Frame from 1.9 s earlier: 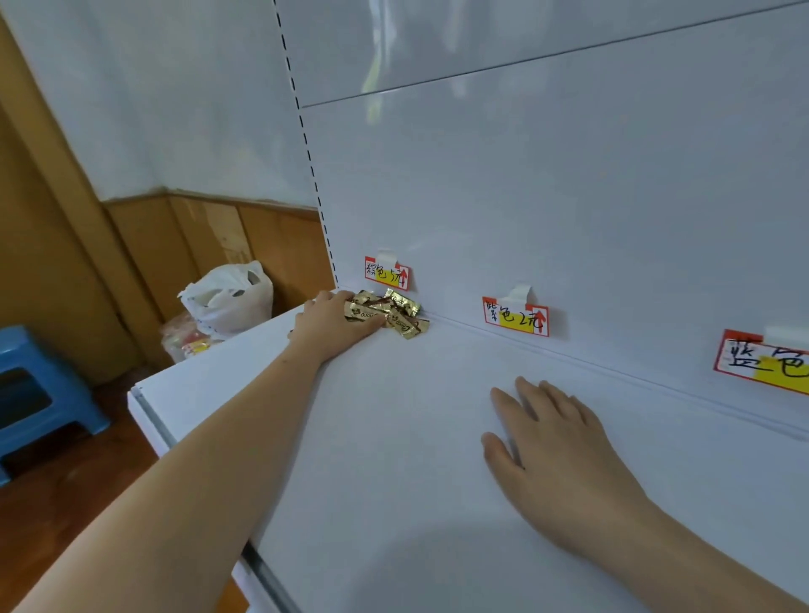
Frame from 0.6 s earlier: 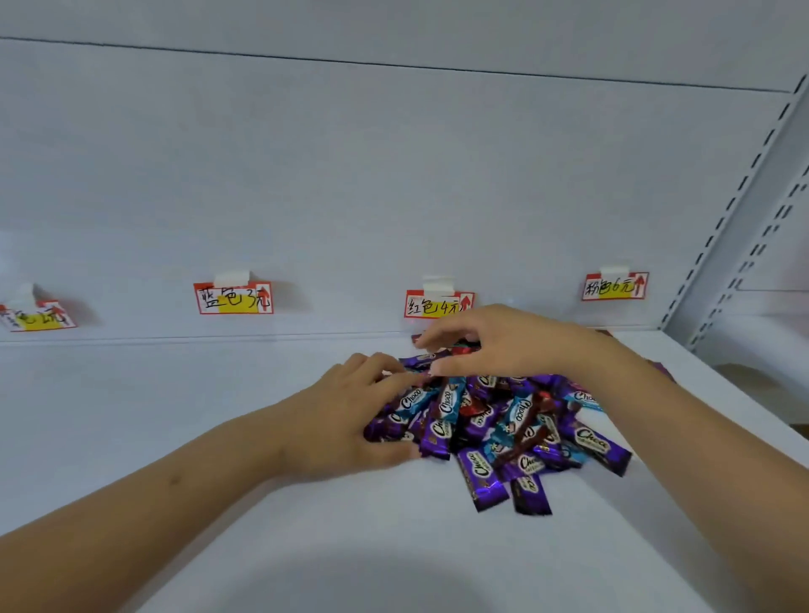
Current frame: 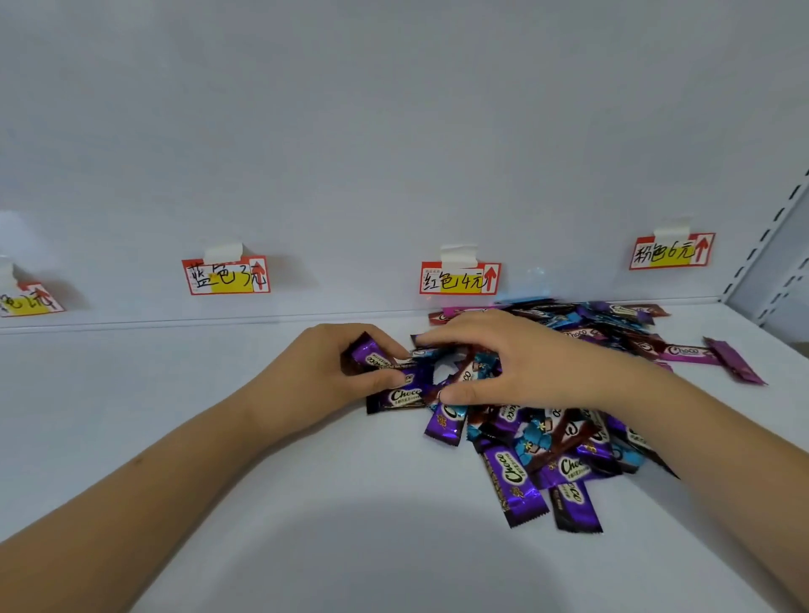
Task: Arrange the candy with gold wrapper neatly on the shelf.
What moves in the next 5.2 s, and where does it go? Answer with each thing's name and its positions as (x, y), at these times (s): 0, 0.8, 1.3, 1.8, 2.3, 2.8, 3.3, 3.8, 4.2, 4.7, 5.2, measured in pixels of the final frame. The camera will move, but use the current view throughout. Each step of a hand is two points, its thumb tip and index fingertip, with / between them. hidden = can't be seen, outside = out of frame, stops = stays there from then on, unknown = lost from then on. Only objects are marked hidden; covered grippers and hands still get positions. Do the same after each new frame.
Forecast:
bunch of purple Choco candies: (377, 367) (385, 386) (366, 364) (366, 338) (347, 342) (369, 344) (357, 339) (349, 338) (314, 329) outside (7, 433)
bunch of purple Choco candies: hidden (458, 425) (465, 421) (449, 342) (488, 317) (507, 340) (535, 295) (502, 306) (449, 279) (63, 480) (106, 413)
left hand: (403, 374)/(405, 354) (407, 407)/(413, 361) (372, 372)/(381, 360) (388, 332)/(386, 338) (360, 325)/(400, 316) (389, 326)/(393, 352) (379, 333)/(377, 336) (375, 312)/(398, 328) (323, 328)/(339, 330) outside (100, 421)/(60, 386)
right hand: (438, 388)/(413, 332) (457, 368)/(435, 364) (460, 437)/(425, 402) (453, 336)/(455, 328) (453, 352)/(458, 329) (473, 370)/(463, 352) (481, 307)/(548, 327) (477, 310)/(516, 337) (407, 292)/(427, 312) (28, 431)/(47, 404) (191, 401)/(212, 374)

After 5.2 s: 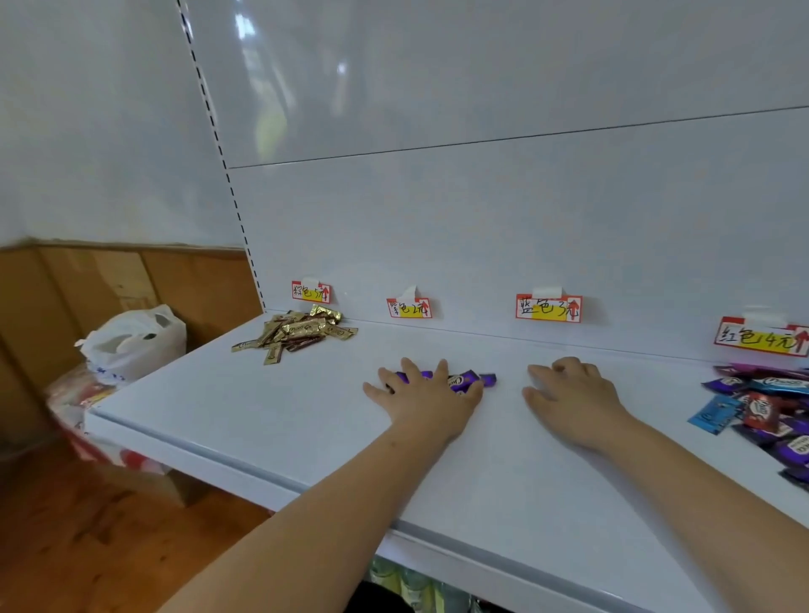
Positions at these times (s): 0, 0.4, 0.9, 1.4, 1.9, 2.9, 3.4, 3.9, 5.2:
bunch of purple Choco candies: (417, 378) (393, 340) (384, 343) stops
bunch of purple Choco candies: (468, 380) (425, 339) (420, 338) stops
handful of purple Choco candies: hidden hidden hidden hidden (761, 436) (766, 386) (687, 367) (687, 360) (691, 336)
left hand: (474, 382)/(438, 359) (429, 342)/(407, 335) (459, 344)/(459, 350) (773, 431)/(768, 404) (772, 442)/(781, 408) (754, 375)/(769, 394) (705, 325)/(696, 360) (743, 328)/(700, 366) (702, 349)/(705, 350)
right hand: (528, 384)/(530, 373) (529, 384)/(530, 365) (536, 379)/(536, 370) (795, 370)/(791, 364) outside outside (748, 472)/(758, 449) outside outside

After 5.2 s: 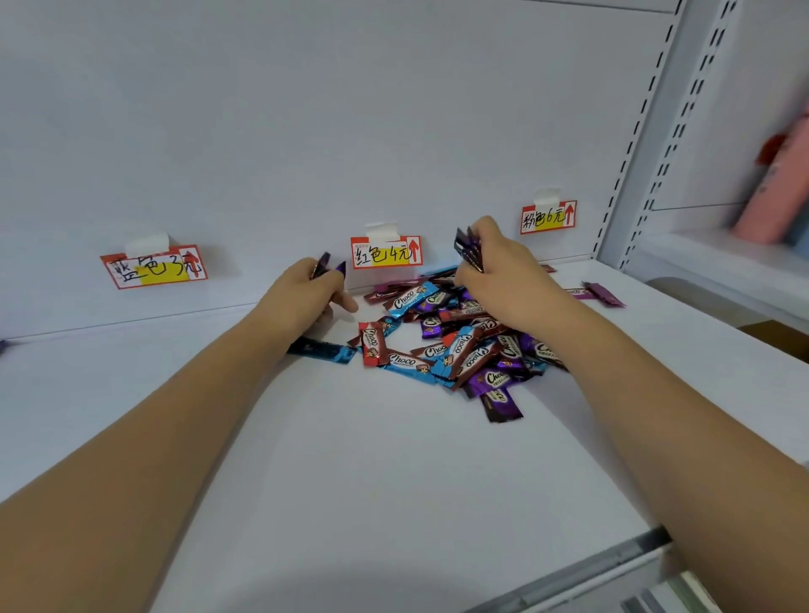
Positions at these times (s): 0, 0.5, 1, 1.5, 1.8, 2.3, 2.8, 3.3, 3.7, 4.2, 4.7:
handful of purple Choco candies: (327, 267) (369, 280) (412, 315) (392, 274) (349, 262) (290, 288) outside (7, 421) outside outside outside
handful of purple Choco candies: (469, 249) (450, 289) (446, 277) (474, 242) (476, 238) (433, 256) (97, 374) (139, 410) outside outside outside
left hand: (339, 278)/(343, 279) (397, 278)/(393, 279) (438, 329)/(426, 317) (378, 252)/(388, 270) (356, 245)/(371, 261) (327, 279)/(334, 272) outside (158, 392)/(136, 365) outside (14, 354)/outside outside
right hand: (460, 264)/(462, 247) (445, 299)/(423, 287) (438, 282)/(448, 292) (469, 228)/(483, 263) (455, 235)/(460, 246) (398, 259)/(399, 253) outside/(91, 319) (188, 333)/(197, 319) (170, 357)/(194, 344) (152, 370)/(184, 363) (181, 352)/(197, 333)

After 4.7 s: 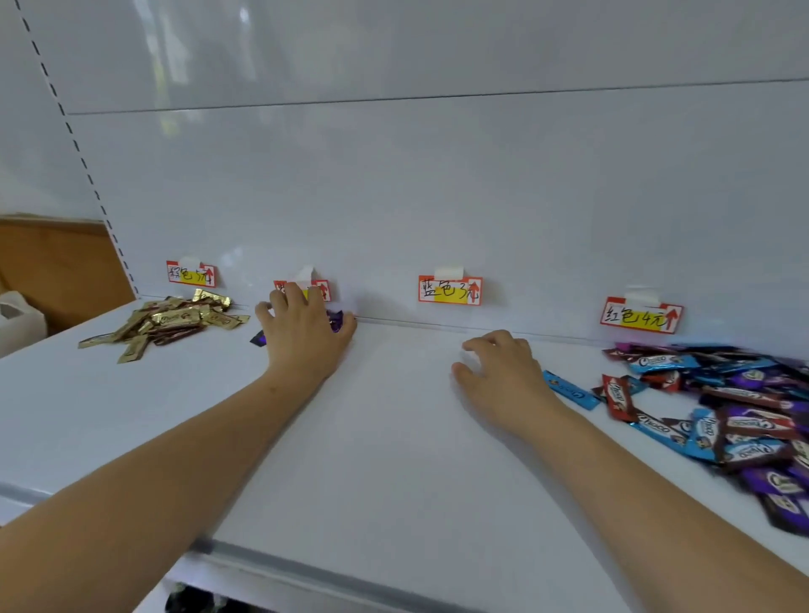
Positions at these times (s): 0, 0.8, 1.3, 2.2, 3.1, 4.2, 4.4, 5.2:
handful of purple Choco candies: (303, 325) (363, 327) hidden hidden hidden hidden hidden hidden
bundle of purple Choco candies: hidden hidden hidden (650, 381) (642, 344) hidden hidden hidden
bundle of purple Choco candies: hidden hidden (762, 377) (805, 369) hidden outside stops
left hand: (343, 323)/(310, 321) (709, 395)/(700, 366) (663, 363)/(661, 362) (680, 381)/(668, 361) (635, 324)/(648, 340) (741, 399)/(803, 392) (678, 379)/(731, 375) (640, 359)/(699, 384)
right hand: (458, 356)/(462, 345) (802, 381)/(752, 364) (737, 374)/(737, 372) (798, 379)/(774, 330) (782, 388)/(723, 381) (804, 366)/(789, 359) outside/(778, 344) outside/(784, 344)

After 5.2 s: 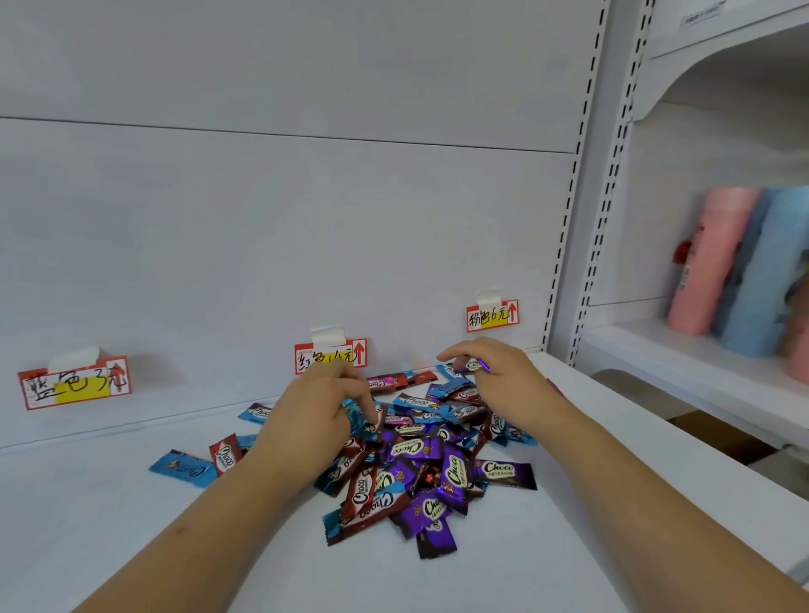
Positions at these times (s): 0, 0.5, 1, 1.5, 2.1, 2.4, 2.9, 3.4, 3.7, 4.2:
bundle of purple Choco candies: hidden hidden hidden (382, 443) (339, 413) (347, 424) (360, 441) (385, 413) (362, 387) (319, 429)
bundle of purple Choco candies: (473, 365) (470, 383) (455, 380) (479, 353) (450, 418) (450, 393) (458, 377) (470, 427) (456, 423) (455, 376)
left hand: (332, 404)/(378, 416) (334, 405)/(381, 413) (396, 408)/(405, 404) (415, 445)/(403, 423) (336, 352)/(358, 385) (359, 357)/(379, 382) (387, 442)/(404, 414) (389, 371)/(394, 375) (350, 347)/(366, 366) (351, 345)/(350, 387)
right hand: (488, 374)/(440, 355) (455, 379)/(429, 373) (453, 370)/(452, 378) (441, 352)/(466, 366) (424, 460)/(415, 431) (420, 394)/(425, 404) (420, 383)/(419, 390) (443, 479)/(421, 459) (435, 451)/(450, 436) (423, 337)/(407, 366)

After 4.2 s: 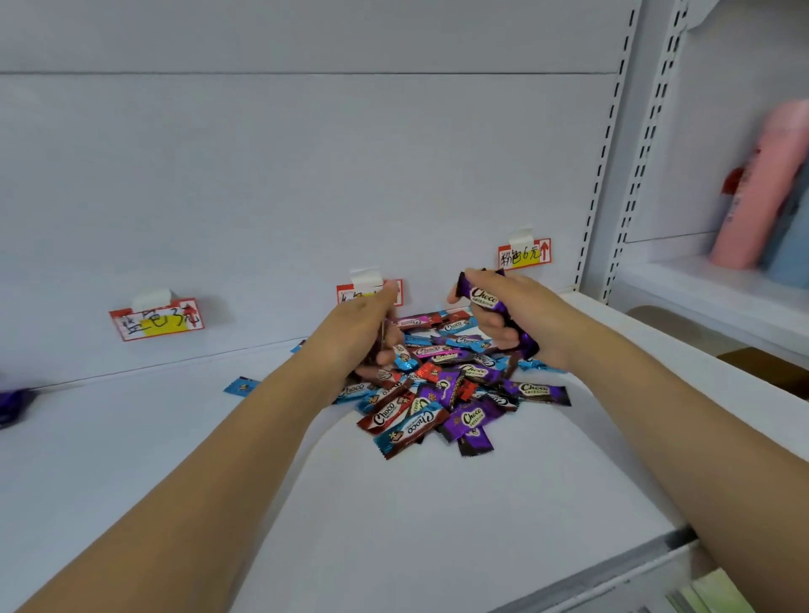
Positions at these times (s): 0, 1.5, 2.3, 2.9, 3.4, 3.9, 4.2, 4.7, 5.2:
bundle of purple Choco candies: (380, 339) outside outside outside stops
bundle of purple Choco candies: (493, 307) (6, 450) (7, 417) (7, 430) stops
several purple Choco candies: hidden hidden (471, 427) (477, 424) (446, 377) (391, 335) (387, 325) (373, 328) (382, 345)
several purple Choco candies: hidden hidden (526, 400) (527, 391) (528, 385) (523, 354) (453, 378) (494, 331) (497, 363)
left hand: (395, 281)/(396, 319) (36, 440)/outside (42, 412)/(15, 386) (523, 458)/(479, 392) (435, 376)/(441, 362) (401, 344)/(400, 342) (382, 324)/(387, 331) (361, 305)/(388, 330) (405, 328)/(392, 350)
right hand: (462, 272)/(446, 301) (150, 433)/(161, 403) (184, 388)/(175, 376) (527, 364)/(512, 354) (523, 384)/(505, 360) (498, 357)/(492, 342) (449, 382)/(428, 358) (482, 326)/(486, 323) (460, 378)/(474, 364)

